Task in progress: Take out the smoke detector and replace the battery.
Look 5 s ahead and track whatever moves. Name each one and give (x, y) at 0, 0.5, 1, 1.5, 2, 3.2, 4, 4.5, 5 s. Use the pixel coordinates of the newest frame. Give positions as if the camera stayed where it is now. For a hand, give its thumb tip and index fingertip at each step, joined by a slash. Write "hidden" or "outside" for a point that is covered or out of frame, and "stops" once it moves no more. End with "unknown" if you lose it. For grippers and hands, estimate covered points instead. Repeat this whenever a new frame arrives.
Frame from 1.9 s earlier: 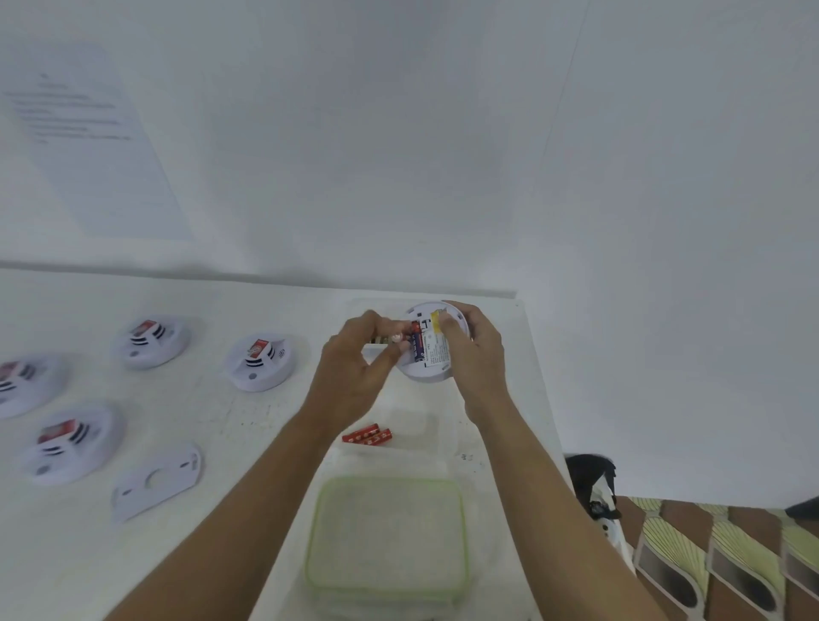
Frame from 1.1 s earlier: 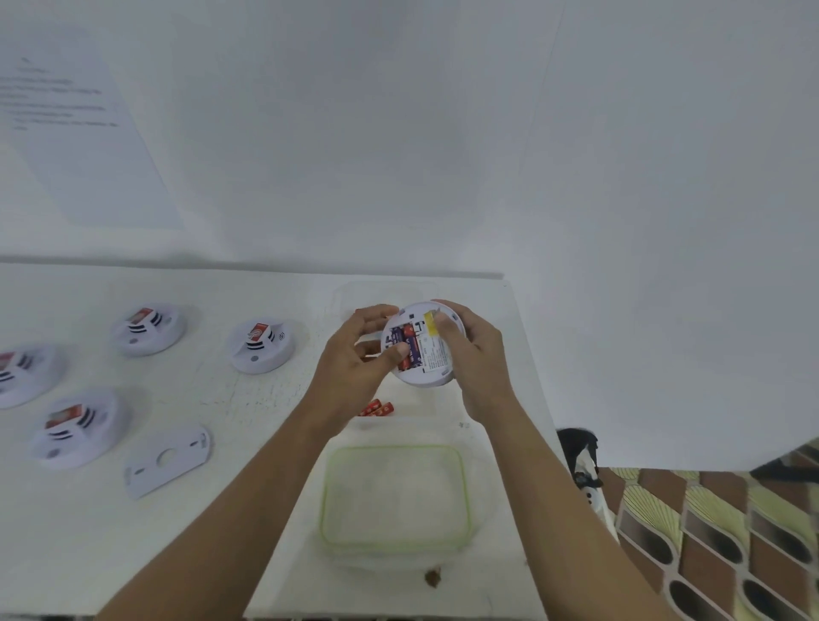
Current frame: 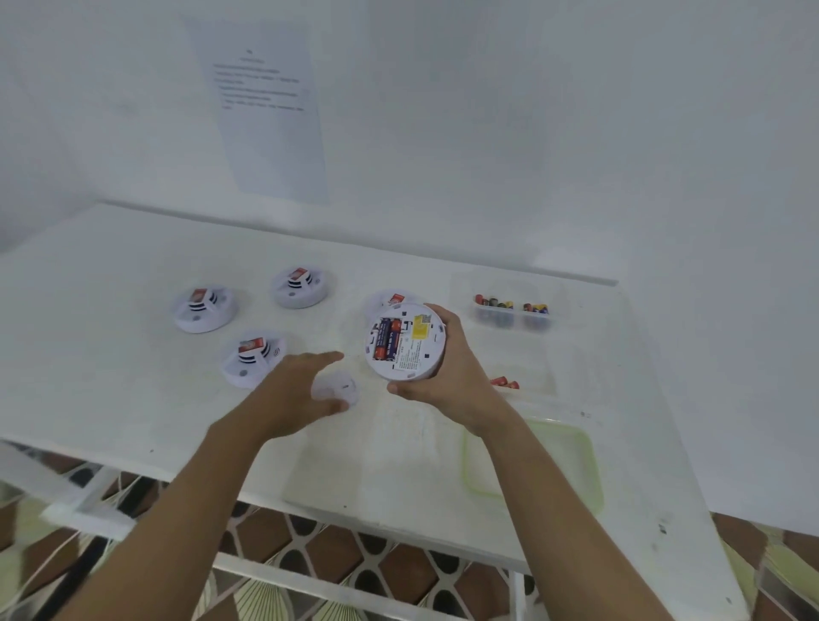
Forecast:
white round smoke detector: (406, 341) (404, 350) (387, 357) (381, 363) (387, 369) (393, 379) (395, 373) (376, 353) (375, 352)
white mounting plate: (334, 389) (318, 381) (324, 338) (351, 357) (368, 361) (377, 369) (389, 363) hidden hidden
dark blue and red AA battery: (383, 338) (381, 346) (361, 363) hidden hidden hidden hidden hidden hidden
left hand: (347, 402)/(340, 353) (338, 401)/(321, 354) (317, 308)/(325, 316) (345, 337)/(351, 314) (353, 356)/(370, 346) (389, 392)/(381, 335) (368, 384)/(384, 325) (347, 349)/(347, 328) (365, 367)/(347, 316)
right hand: (394, 392)/(418, 315) (391, 401)/(417, 322) (372, 408)/(395, 327) (371, 413)/(387, 333) (379, 419)/(390, 343) (392, 427)/(387, 345) (394, 415)/(392, 344) (415, 336)/(390, 340) (416, 337)/(399, 320)

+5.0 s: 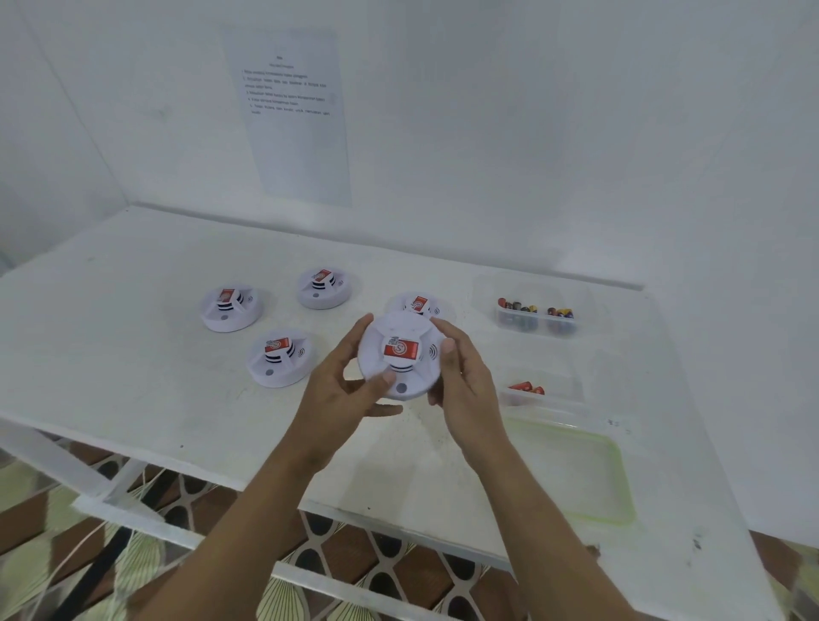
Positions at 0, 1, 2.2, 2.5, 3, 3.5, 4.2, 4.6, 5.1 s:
white round smoke detector: (402, 355) (404, 351) (402, 350) (398, 353) (391, 357) (366, 362) (326, 378) (326, 380) (339, 375)
left hand: (392, 369)/(374, 318) (402, 384)/(376, 315) (374, 350)/(372, 317) (369, 354)/(370, 324) (362, 357)/(363, 328) (336, 360)/(335, 332) (290, 378)/(293, 346) (287, 385)/(295, 348) (304, 383)/(303, 347)
right hand: (443, 340)/(425, 323) (427, 351)/(438, 310) (407, 360)/(436, 313) (404, 360)/(429, 322) (398, 364)/(421, 324) (371, 367)/(402, 321) (327, 384)/(358, 341) (330, 388)/(352, 353) (344, 378)/(356, 345)

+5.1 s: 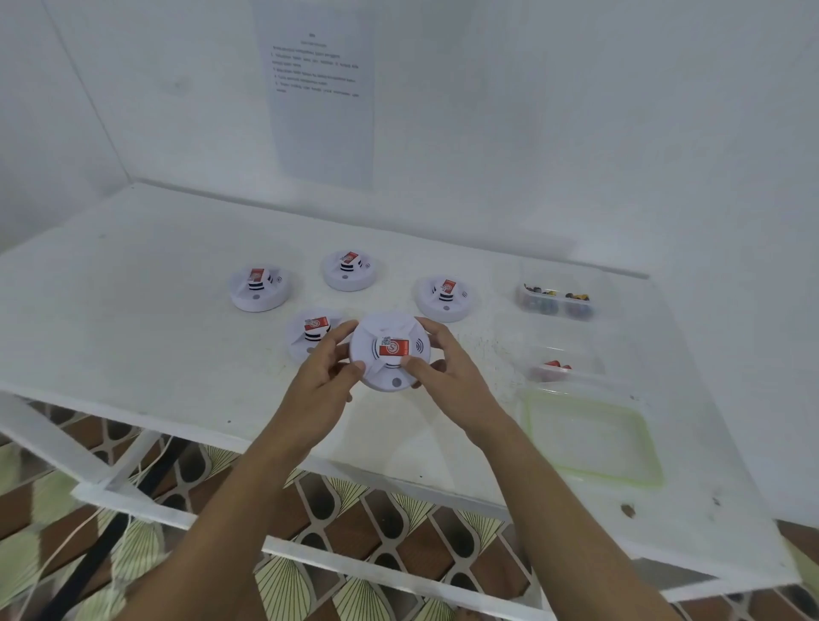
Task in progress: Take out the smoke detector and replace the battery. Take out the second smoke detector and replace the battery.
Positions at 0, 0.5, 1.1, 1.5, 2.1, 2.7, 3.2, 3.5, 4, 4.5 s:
white round smoke detector: (390, 351) (420, 352) (435, 357) (434, 364) stops
white round smoke detector: (445, 297) (445, 297) (445, 297) (445, 297) (445, 297) (445, 300) (467, 286) (452, 305) (455, 331) (492, 335)
white mounting plate: hidden hidden hidden hidden hidden hidden hidden (450, 297) (454, 327) (489, 330)
left hand: (360, 357)/(357, 322) (398, 347)/(391, 329) (416, 352)/(417, 339) (410, 348)/(403, 338) (412, 316)/(394, 307) (414, 312)/(396, 298) (406, 295)/(408, 288) (412, 307)/(426, 305) (433, 336)/(435, 301) (479, 353)/(482, 307)
right hand: (402, 352)/(409, 321) (432, 351)/(434, 327) (440, 354)/(453, 349) (440, 351)/(454, 347) (439, 291)/(446, 267) (438, 326)/(444, 282) (445, 312)/(462, 267) (447, 322)/(454, 292) (452, 375)/(451, 303) (497, 378)/(482, 309)

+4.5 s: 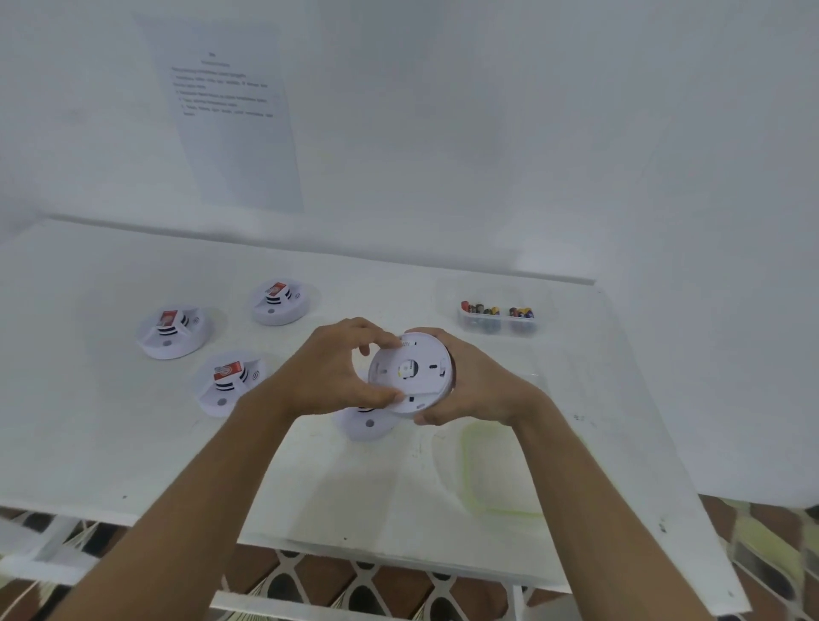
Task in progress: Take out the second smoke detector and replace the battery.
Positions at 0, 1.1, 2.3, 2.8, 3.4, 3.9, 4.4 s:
white round smoke detector: (412, 374) (429, 333) (341, 398) (322, 414) (384, 395) (526, 325) (575, 311)
white mounting plate: (408, 369) (354, 336) stops
black AA battery: hidden (443, 337) (329, 418) (304, 421) (365, 398) (486, 322) (506, 400)
black AA battery: hidden (433, 336) (339, 407) (320, 414) (375, 393) (501, 325) (546, 312)
left hand: (398, 396)/(400, 343) (364, 344)/(333, 346) (325, 366)/(316, 343) (297, 399)/(300, 395) (343, 374)/(356, 380) (490, 314)/(480, 309) (534, 397)/(529, 382)
right hand: (420, 420)/(403, 344) (428, 376)/(430, 309) (358, 370)/(348, 365) (333, 384)/(347, 376) (404, 362)/(408, 333) (551, 305)/(562, 285) (601, 292)/(604, 279)

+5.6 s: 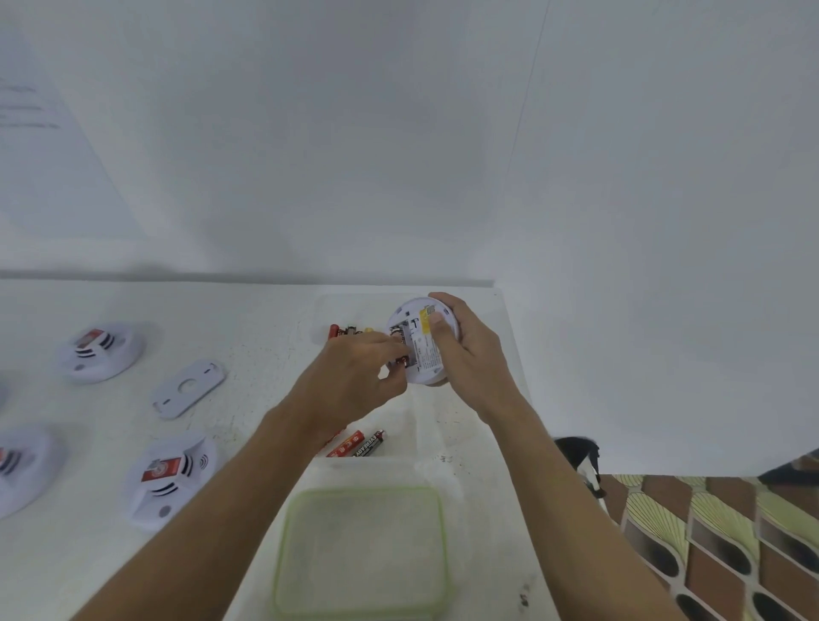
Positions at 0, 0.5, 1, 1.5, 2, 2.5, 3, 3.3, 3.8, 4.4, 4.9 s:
white round smoke detector: (422, 341) (424, 345) (432, 343) (440, 339) (451, 329) (462, 327) (454, 326) (451, 325) (466, 327) (471, 326) (462, 326)
black AA battery: (402, 346) (400, 351) (362, 398) (369, 422) stops
blue and yellow AA battery: hidden hidden hidden (398, 333) (398, 333) (398, 330) (418, 287) (434, 302) (454, 322) (461, 322) (451, 323)
blue and yellow AA battery: hidden hidden hidden hidden (409, 332) (409, 332) (409, 332) (409, 333) (409, 334) (409, 336) (407, 292)
left hand: (399, 363)/(405, 360) (406, 375)/(405, 361) (367, 370)/(369, 383) (369, 413)/(372, 403) (390, 322)/(386, 324) (411, 341)/(400, 328) (430, 311)/(414, 275) (439, 317)/(432, 292) (448, 316)/(459, 315) (412, 334)/(404, 326) (406, 287)/(402, 270)
right hand: (438, 311)/(430, 298) (443, 314)/(431, 305) (455, 316)/(446, 302) (464, 313)/(455, 301) (473, 304)/(461, 294) (485, 305)/(474, 295) (474, 302)/(464, 292) (472, 300)/(462, 289) (486, 303)/(475, 292) (493, 303)/(482, 294) (484, 304)/(476, 295)

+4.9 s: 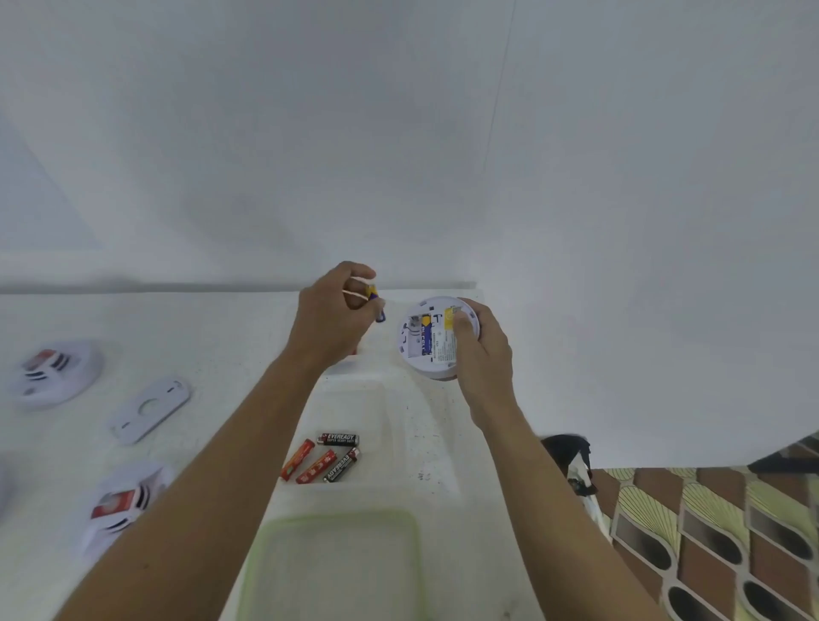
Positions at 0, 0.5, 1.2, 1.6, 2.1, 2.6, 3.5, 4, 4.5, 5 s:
white round smoke detector: (438, 337) (419, 334) (326, 349) (232, 367) (171, 378) (181, 383) (158, 399) (150, 400) (158, 402) (151, 406)
white mounting plate: (150, 408) (150, 408) (150, 408) (150, 408) (158, 404) (166, 399) (157, 394) (153, 393) (151, 396) (145, 397)
blue and yellow AA battery: (426, 334) (404, 330) (308, 349) (213, 368) (146, 380) (159, 384) hidden hidden hidden hidden
blue and yellow AA battery: (376, 303) (389, 344) (280, 356) (187, 373) (127, 383) (140, 388) hidden hidden hidden hidden
left hand: (377, 297)/(372, 280) (387, 357)/(382, 340) (296, 369)/(303, 347) (206, 379)/(192, 348) (123, 383)/(137, 360) (160, 428)/(141, 376) (128, 429)/(150, 358) (132, 429)/(143, 362) (122, 434)/(153, 356) (133, 424)/(145, 360)
right hand: (460, 314)/(452, 303) (438, 306)/(430, 296) (346, 320)/(330, 309) (258, 332)/(251, 321) (154, 441)/(189, 341) (165, 443)/(195, 349) (155, 456)/(156, 362) (145, 462)/(149, 362) (155, 463)/(155, 364) (147, 465)/(147, 366)

